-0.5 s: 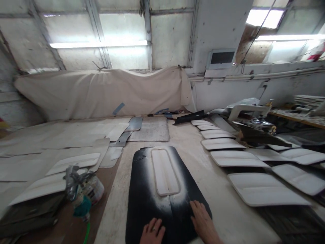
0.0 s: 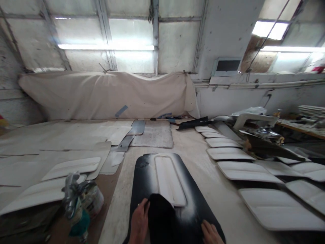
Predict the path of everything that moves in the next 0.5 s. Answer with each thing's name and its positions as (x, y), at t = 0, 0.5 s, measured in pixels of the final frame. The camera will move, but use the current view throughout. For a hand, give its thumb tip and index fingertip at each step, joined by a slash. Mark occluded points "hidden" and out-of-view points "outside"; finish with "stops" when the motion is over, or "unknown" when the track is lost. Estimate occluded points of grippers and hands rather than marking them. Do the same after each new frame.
large black panel with white centre: (174, 202) (170, 187)
small dark fabric piece: (161, 217) (136, 166)
left hand: (144, 201)/(147, 200) (131, 154)/(133, 153)
right hand: (209, 235)/(199, 226) (178, 198)/(182, 183)

